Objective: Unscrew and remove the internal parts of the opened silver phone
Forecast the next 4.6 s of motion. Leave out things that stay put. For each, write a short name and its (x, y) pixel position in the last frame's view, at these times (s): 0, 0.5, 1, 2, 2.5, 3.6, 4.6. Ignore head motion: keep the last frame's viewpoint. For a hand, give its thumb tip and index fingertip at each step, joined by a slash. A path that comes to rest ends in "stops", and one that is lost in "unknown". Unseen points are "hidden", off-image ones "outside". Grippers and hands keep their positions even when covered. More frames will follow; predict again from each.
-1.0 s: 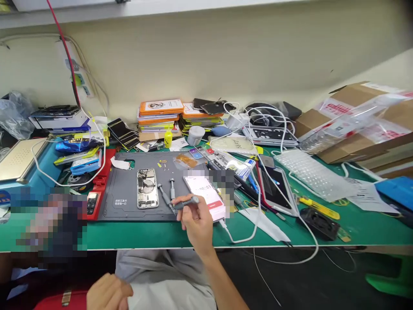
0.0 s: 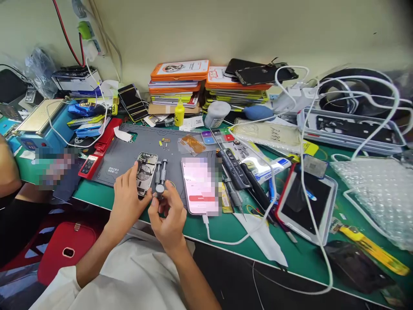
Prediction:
gray precision screwdriver: (160, 192) (164, 188) (162, 192) (137, 177) (141, 175) (139, 176) (148, 176)
left hand: (148, 188)/(137, 163) (146, 197)/(148, 169) (141, 193)/(142, 173) (130, 182)/(136, 184) (130, 181)/(136, 183) (137, 182)/(139, 181) (130, 177)/(133, 182)
right hand: (155, 199)/(167, 182) (158, 193)/(171, 179) (157, 195)/(168, 182) (137, 183)/(135, 169) (139, 182)/(140, 166) (136, 182)/(139, 165) (144, 182)/(153, 163)

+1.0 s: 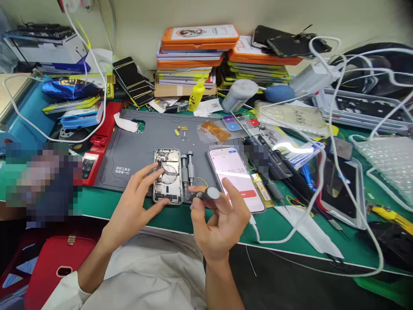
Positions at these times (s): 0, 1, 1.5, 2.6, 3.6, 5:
gray precision screwdriver: (208, 195) (167, 178) (168, 175) (166, 176) (177, 174) (182, 176)
left hand: (165, 197)/(165, 171) (146, 184)/(154, 185) (146, 183)/(154, 184) (154, 183)/(157, 181) (146, 178)/(150, 183) (152, 181)/(154, 183)
right hand: (193, 199)/(224, 181) (162, 186)/(171, 167) (164, 184)/(169, 162) (158, 185)/(171, 160) (170, 183)/(185, 156) (174, 183)/(192, 159)

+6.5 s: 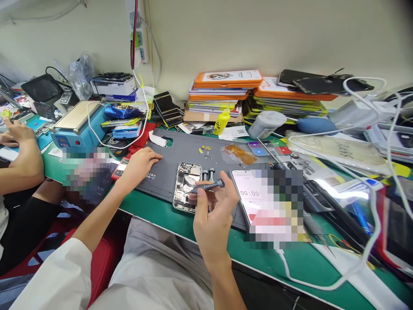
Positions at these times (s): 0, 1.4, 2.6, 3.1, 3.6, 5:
gray precision screwdriver: (210, 186) (217, 186) (194, 189) (193, 190) (193, 190) (190, 183)
opened silver phone: (187, 187) (187, 187) (187, 186) (186, 186) (186, 186) (190, 179)
left hand: (156, 159)/(162, 160) (156, 151)/(158, 155) (175, 187)/(175, 189) stops
right hand: (200, 191)/(218, 172) (206, 190)/(225, 173) (186, 198)/(198, 177) (188, 198)/(197, 177) (188, 199)/(196, 178) (188, 190)/(191, 167)

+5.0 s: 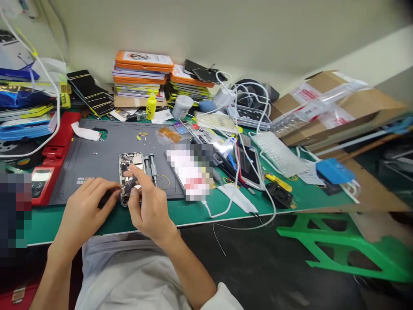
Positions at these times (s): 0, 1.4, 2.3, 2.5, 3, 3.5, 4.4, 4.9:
gray precision screwdriver: (130, 183) (145, 184) (131, 193) (134, 189) (151, 187) (154, 188) (163, 185) (161, 185)
left hand: (117, 192)/(119, 191) (121, 193)/(121, 197) (124, 198)/(126, 197) (123, 198)/(126, 198) (122, 195)/(121, 197) (87, 172)/(91, 174) (127, 209)/(128, 201) (126, 202)/(125, 205)
right hand: (132, 191)/(126, 167) (136, 195)/(146, 170) (137, 200)/(129, 180) (132, 197)/(135, 175) (141, 195)/(155, 176) (143, 197)/(156, 177) (153, 191)/(169, 173) (150, 193)/(166, 173)

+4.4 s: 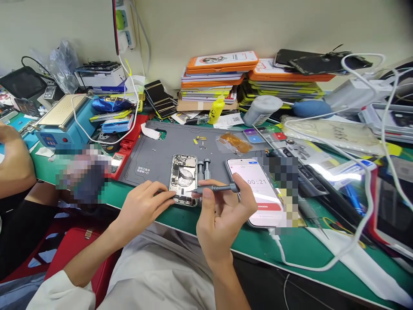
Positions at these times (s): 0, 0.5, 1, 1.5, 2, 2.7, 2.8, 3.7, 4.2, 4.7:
gray precision screwdriver: (218, 189) (215, 188) (216, 189) (220, 189) (329, 250) (316, 237) (332, 234) hidden hidden hidden
left hand: (174, 200)/(175, 194) (173, 194)/(171, 196) (144, 157)/(145, 160) (142, 155)/(144, 155) (140, 151)/(139, 149) (140, 151)/(141, 151) (141, 151)/(140, 151) (139, 152)/(139, 150) (137, 153)/(138, 148) (187, 255)/(202, 266)
right hand: (204, 192)/(229, 177) (201, 192)/(226, 177) (200, 192)/(225, 176) (201, 193)/(226, 177) (305, 241)/(307, 230) (296, 231)/(290, 209) (315, 228)/(312, 207) (264, 195)/(259, 177) (209, 263)/(198, 244) (205, 235)/(209, 229)

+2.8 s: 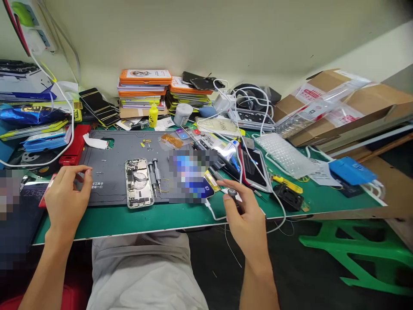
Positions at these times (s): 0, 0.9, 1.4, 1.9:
left hand: (89, 171)/(89, 170) (88, 172)/(87, 170) (85, 173)/(86, 167) (158, 259)/(172, 262)
right hand: (226, 194)/(222, 181) (197, 182)/(192, 168) (178, 254)/(166, 242) (172, 230)/(174, 223)

